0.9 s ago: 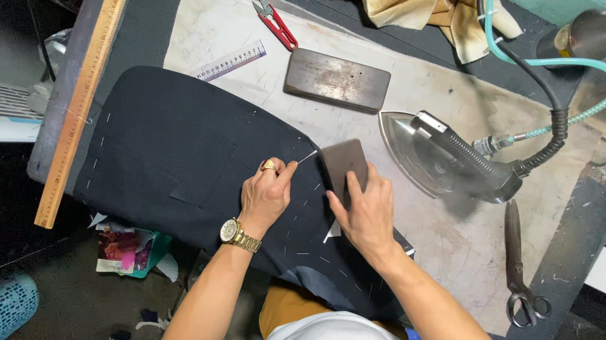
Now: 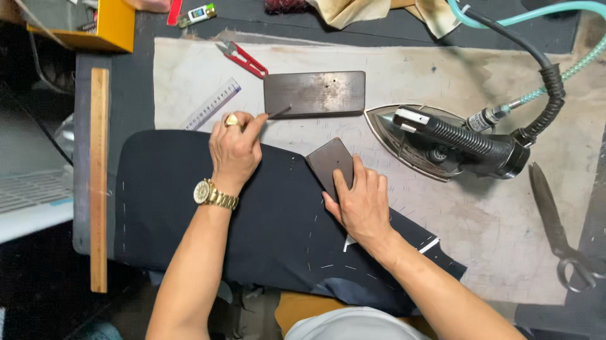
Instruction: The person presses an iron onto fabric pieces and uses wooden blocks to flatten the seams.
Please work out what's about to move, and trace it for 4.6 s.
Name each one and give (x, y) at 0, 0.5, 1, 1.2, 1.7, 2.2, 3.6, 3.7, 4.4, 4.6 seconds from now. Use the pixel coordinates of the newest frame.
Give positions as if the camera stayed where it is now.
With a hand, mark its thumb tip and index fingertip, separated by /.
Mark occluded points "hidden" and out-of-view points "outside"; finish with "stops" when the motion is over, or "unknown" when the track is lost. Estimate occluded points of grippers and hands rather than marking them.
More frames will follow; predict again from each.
small dark wooden block: (333, 170) (340, 164) (397, 201) (473, 226) (509, 236) (520, 249) (509, 245) stops
dark jacket fabric panel: (275, 212) (275, 212) (275, 212) (275, 212) (275, 212) (290, 226) (296, 222) (295, 222) (301, 222) (293, 223)
thin metal awl: (275, 114) (190, 40) stops
steam iron: (445, 144) (445, 144) (445, 144) (445, 144) (444, 119) (450, 125) stops
left hand: (258, 125)/(268, 119) (298, 163)/(308, 145) (296, 174)/(304, 147) (290, 170)/(298, 147) (286, 176)/(282, 153) (387, 281)/(396, 268) (288, 168)/(292, 149) (289, 169)/(292, 150) (303, 176)/(310, 162) (325, 193)/(330, 176)
right hand: (323, 190)/(338, 171) (326, 187)/(340, 170) (380, 218)/(391, 199) (449, 237)/(461, 226) (472, 119)/(497, 104) (476, 258)/(481, 250) (436, 211)/(447, 197) stops

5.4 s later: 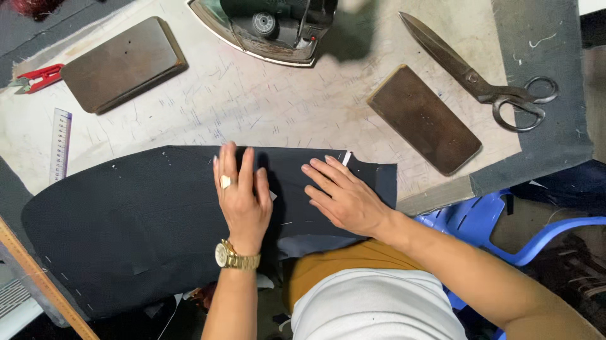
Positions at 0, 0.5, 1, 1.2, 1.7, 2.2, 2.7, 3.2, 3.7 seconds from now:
dark jacket fabric panel: (204, 222) (206, 224) (217, 219) (216, 224) (213, 213) (218, 203) (238, 166) (231, 174) (192, 207)
left hand: (262, 170)/(254, 152) (335, 190)/(335, 166) (242, 211)/(240, 197) (165, 232)/(153, 219) (89, 186)/(77, 168) (102, 202)/(89, 189) outside (31, 279)/(36, 275) (15, 337)/(26, 338)
right hand: (308, 198)/(305, 186) (412, 141)/(426, 124) (326, 192)/(327, 178) (322, 198)/(324, 182) (337, 161)/(337, 143) (341, 164)/(353, 157) (367, 135)/(387, 125) (346, 191)/(361, 184) (265, 242)/(267, 235)

